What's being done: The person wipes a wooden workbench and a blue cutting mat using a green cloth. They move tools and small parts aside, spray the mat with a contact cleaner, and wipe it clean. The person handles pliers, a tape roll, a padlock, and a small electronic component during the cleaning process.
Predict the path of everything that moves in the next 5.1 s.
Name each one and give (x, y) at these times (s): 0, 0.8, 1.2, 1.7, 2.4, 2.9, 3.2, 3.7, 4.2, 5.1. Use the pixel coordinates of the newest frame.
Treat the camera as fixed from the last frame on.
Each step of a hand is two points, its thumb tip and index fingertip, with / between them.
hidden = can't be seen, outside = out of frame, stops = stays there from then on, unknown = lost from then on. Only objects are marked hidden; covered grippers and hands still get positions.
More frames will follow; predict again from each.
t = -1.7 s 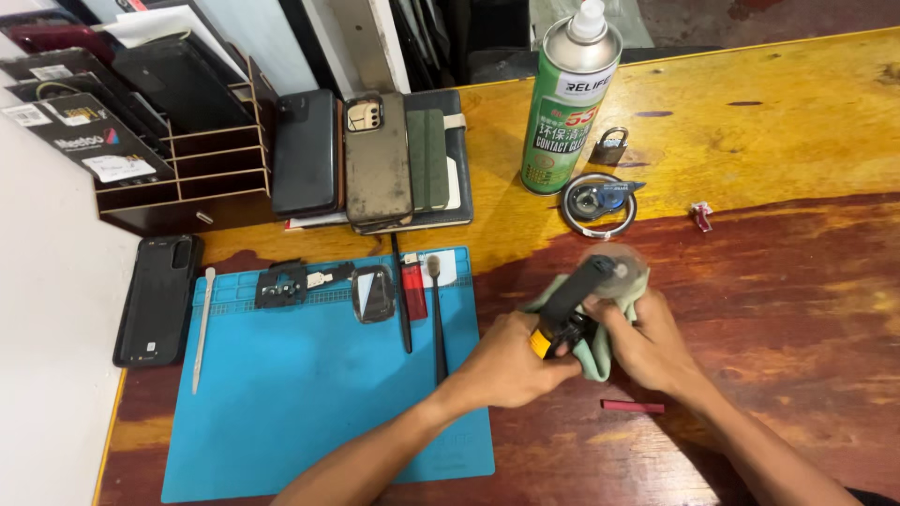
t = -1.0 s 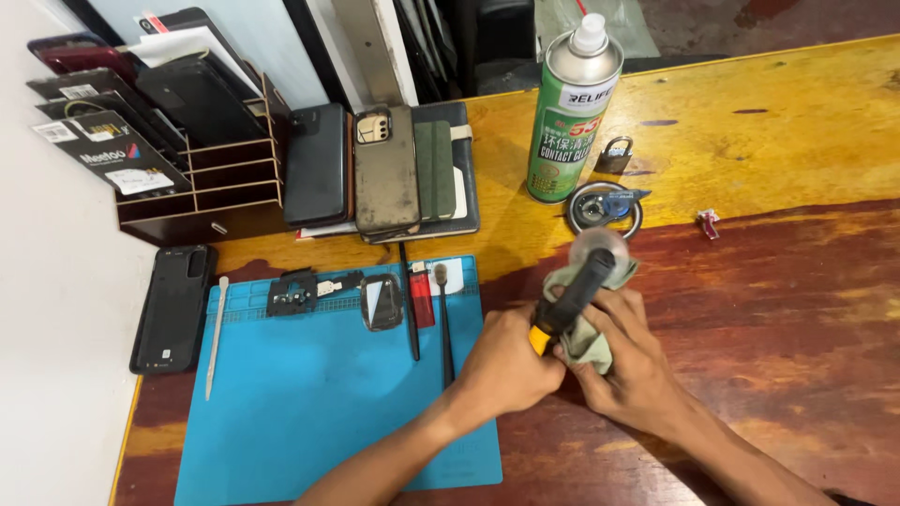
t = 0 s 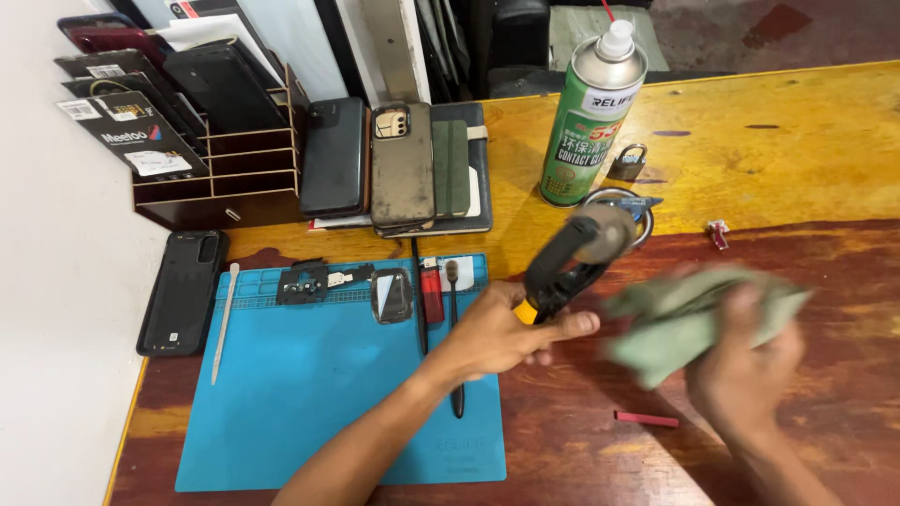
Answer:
green cloth: (689, 320) (622, 320) (580, 371) (536, 387) (578, 352) (610, 357) (601, 343) (591, 337) (587, 347) (632, 311)
black and yellow suction pliers: (560, 274) (574, 281) (558, 300) (485, 247) (518, 284) (557, 283) (561, 263) (402, 141) (401, 146) (401, 149)
left hand: (586, 327)/(559, 334) (611, 324)/(572, 288) (613, 339)/(575, 298) (532, 249)/(539, 268) (559, 296)/(564, 306) (586, 315)/(598, 309) (577, 308)/(591, 283) (433, 164)/(393, 180) (422, 251)/(412, 157) (413, 297)/(395, 251)
right hand: (733, 299)/(704, 280) (636, 312)/(613, 317) (583, 344)/(569, 344) (547, 381)/(538, 387) (542, 371)/(554, 331) (577, 362)/(586, 346) (585, 354)/(581, 327) (594, 308)/(582, 320) (584, 324)/(576, 326) (671, 265)/(620, 269)

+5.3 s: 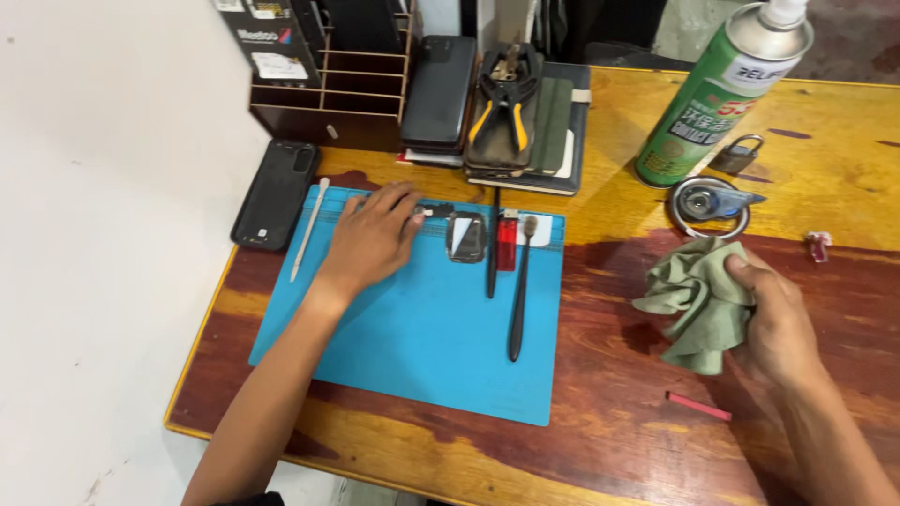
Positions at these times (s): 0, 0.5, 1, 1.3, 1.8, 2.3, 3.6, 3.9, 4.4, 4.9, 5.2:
green cloth: (700, 299) (740, 255) (383, 168) (378, 184) (535, 214) (682, 302) (509, 223) (594, 230) (675, 308) (650, 269) (638, 298)
blue work mat: (419, 299) (421, 332) (421, 370) (422, 369) (419, 366) (418, 363) (431, 362) (417, 362) (419, 329) (418, 314) (417, 303)
slim black tweezers: (494, 245) (494, 245) (494, 245) (494, 245) (494, 245) (494, 245) (494, 245) (494, 245) (494, 245) (560, 228) (563, 263)
left hand: (422, 217)/(421, 193) (433, 256)/(428, 221) (441, 291)/(433, 252) (441, 291)/(435, 255) (440, 293)/(432, 254) (429, 297)/(417, 237) (333, 324)/(315, 284) (441, 488)/(416, 392) (435, 442)/(413, 354) (434, 426)/(412, 337) (438, 409)/(414, 322)
right hand: (736, 264)/(695, 252) (765, 213)/(737, 209) (395, 191)/(373, 150) (399, 210)/(368, 191) (570, 235)/(535, 211) (692, 326)/(652, 311) (544, 234)/(508, 218) (624, 248)/(593, 217) (646, 286)/(655, 271) (634, 242)/(640, 229) (623, 266)/(617, 251)

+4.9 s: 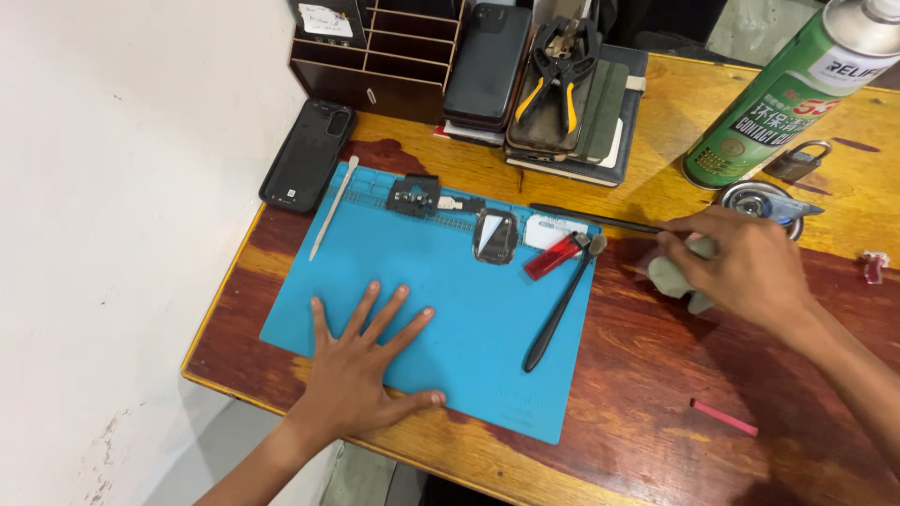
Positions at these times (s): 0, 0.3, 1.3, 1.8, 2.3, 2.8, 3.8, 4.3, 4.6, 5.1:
green cloth: (679, 273) (665, 301) (663, 220) (636, 212) (630, 213) (744, 226) (726, 204) (757, 204) (788, 223) (866, 233)
blue work mat: (439, 292) (439, 281) (421, 266) stops
green contact cleaner spray can: (787, 98) (787, 98) (787, 98) (787, 98) (787, 98) (787, 98) (765, 29) (713, 22) (684, 29) (713, 24)
slim black tweezers: (596, 219) (598, 256) (519, 274) stops
left hand: (442, 405)/(428, 315) (447, 390)/(431, 300) outside outside outside (666, 200)/(641, 160) (733, 119)/outside (707, 83)/outside (676, 84)/outside (728, 166)/(751, 97)
right hand: (667, 244)/(674, 231) (653, 267)/(649, 251) (633, 178)/(633, 171) (601, 179)/(600, 176) (597, 176)/(599, 176) (761, 196)/(751, 203) (748, 173)/(749, 157) (798, 165)/(781, 173) (807, 179)/(790, 192) (893, 189)/(878, 193)

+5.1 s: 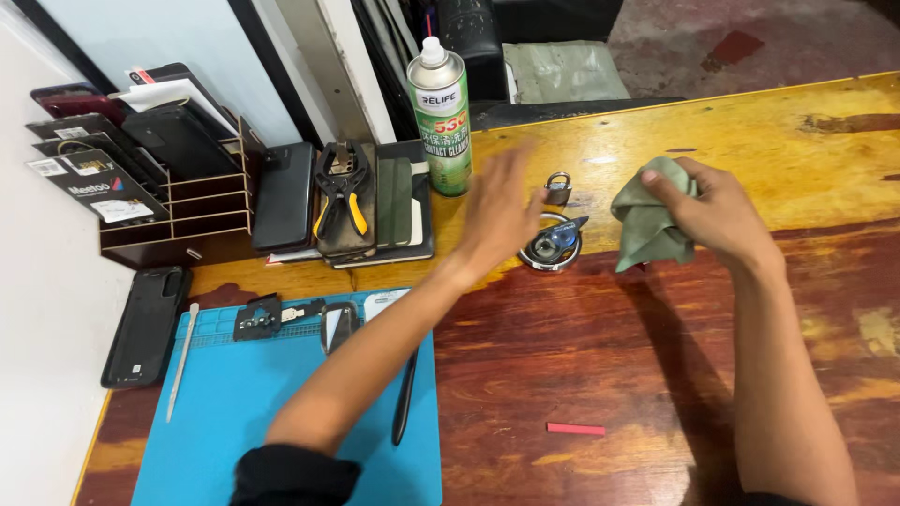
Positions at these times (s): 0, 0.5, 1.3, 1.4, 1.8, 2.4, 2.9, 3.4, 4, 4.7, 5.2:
green cloth: (651, 215) (612, 191) (593, 194) (576, 194) (618, 183) (601, 184) (630, 179) (621, 183) (629, 185) (604, 194) (594, 175)
small metal padlock: (557, 190) (572, 197) (556, 201) (551, 197) (542, 184) (564, 201) (526, 208) (469, 209) stops
blue-black correction tape dispenser: (555, 239) (555, 239) (555, 239) (555, 239) (555, 239) (555, 239) (555, 239) (555, 239) (563, 234) (560, 206) (562, 199)
left hand: (539, 198)/(526, 145) (567, 215)/(552, 179) (550, 224)/(542, 202) (552, 221)/(546, 201) (530, 193)/(520, 192) (544, 208)/(558, 199) (520, 218)/(529, 184) (469, 216)/(479, 198) (574, 261)/(551, 212) (548, 225)/(554, 213) (556, 214)/(564, 199)
right hand: (647, 179)/(646, 183) (597, 170)/(597, 162) (613, 158)/(572, 166) (583, 175)/(560, 189) (672, 159)/(618, 154) (634, 177)/(585, 158) (648, 158)/(612, 165) (611, 175)/(604, 177) (621, 164)/(626, 172) (610, 167)/(580, 156) (579, 182)/(587, 182)

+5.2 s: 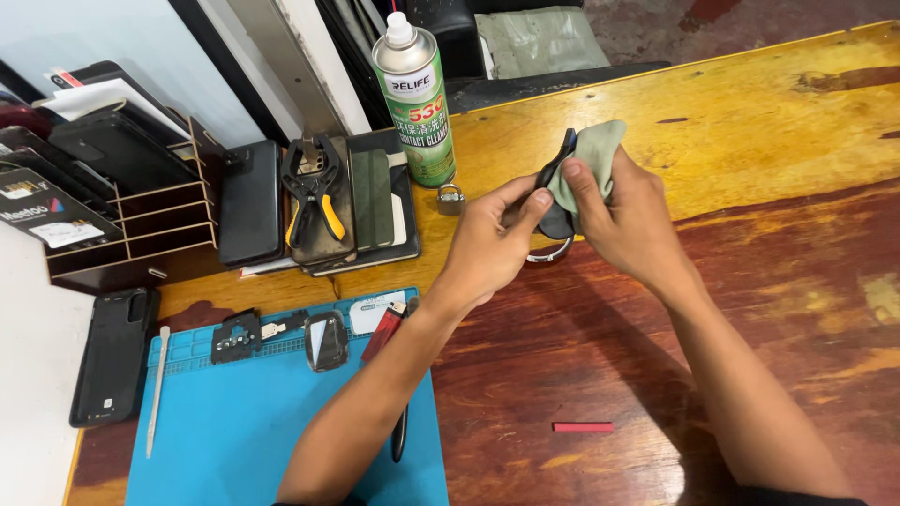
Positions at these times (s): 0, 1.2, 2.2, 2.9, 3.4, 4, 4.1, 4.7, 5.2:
green cloth: (592, 163) (650, 172) (597, 292) (570, 311) stops
blue-black correction tape dispenser: (557, 190) (477, 238) (454, 250) stops
small red tube: (582, 426) (582, 426) (565, 331) (450, 300) (352, 329) (458, 287) (471, 282) (458, 291) (454, 299)
thin metal pry tool: (157, 391) (157, 391) (157, 391) (157, 391) (191, 364) (331, 269) (358, 257) (379, 267) (396, 281)
left hand: (547, 200)/(554, 183) (457, 236)/(465, 214) (542, 334)/(552, 330) (424, 330)/(411, 307) (212, 383)/(206, 388) (401, 271)/(390, 244) (418, 261)/(407, 234) (430, 276)/(426, 259) (442, 284)/(458, 271)
right hand: (570, 165)/(578, 164) (662, 116)/(625, 145) (571, 297)/(577, 277) (492, 291)/(488, 281) (395, 309)/(385, 301) (486, 283)/(470, 281) (495, 281)/(481, 277) (481, 296)/(465, 287) (475, 306)/(461, 297)

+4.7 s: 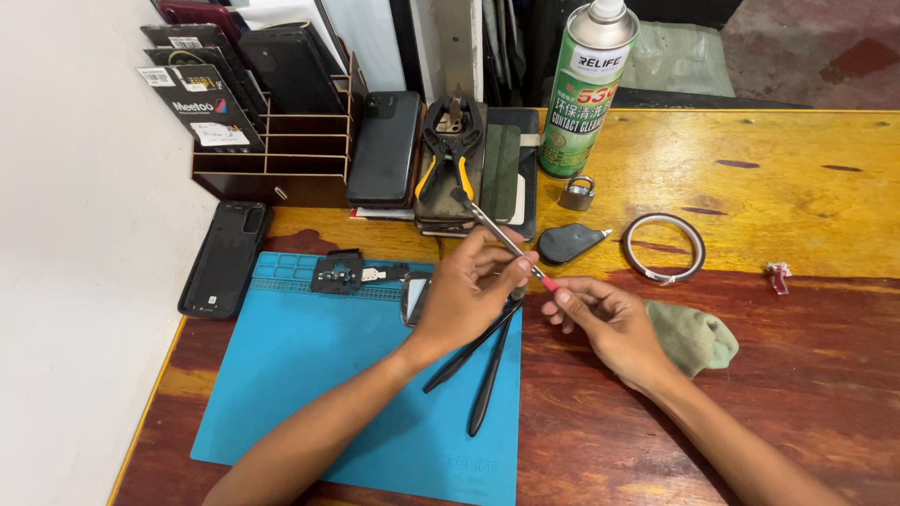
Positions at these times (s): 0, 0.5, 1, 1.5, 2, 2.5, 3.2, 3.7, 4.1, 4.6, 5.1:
small red tube: (551, 285) (545, 292) (540, 295) (546, 296) (426, 291) (275, 319) (282, 298) hidden hidden hidden (277, 308)
thin metal pry tool: (502, 239) (511, 258) (528, 280) (540, 287) (428, 274) (280, 301) (287, 282) (288, 264) (289, 269) (291, 269) (278, 304)
left hand: (525, 263)/(523, 246) (535, 275)/(550, 267) (518, 256)/(528, 247) (537, 290)/(545, 280) (429, 273)/(432, 252) (290, 290)/(287, 278) (271, 283)/(266, 273) (316, 287)/(301, 264) (302, 296)/(298, 278) (287, 292)/(290, 281) (385, 277)/(350, 238)
right hand: (563, 298)/(546, 284) (555, 305)/(541, 293) (552, 308)/(539, 299) (557, 304)/(540, 294) (544, 330)/(535, 305) (559, 331)/(552, 316) (560, 335)/(552, 320) (560, 337)/(552, 321) (554, 340)/(545, 324) stops

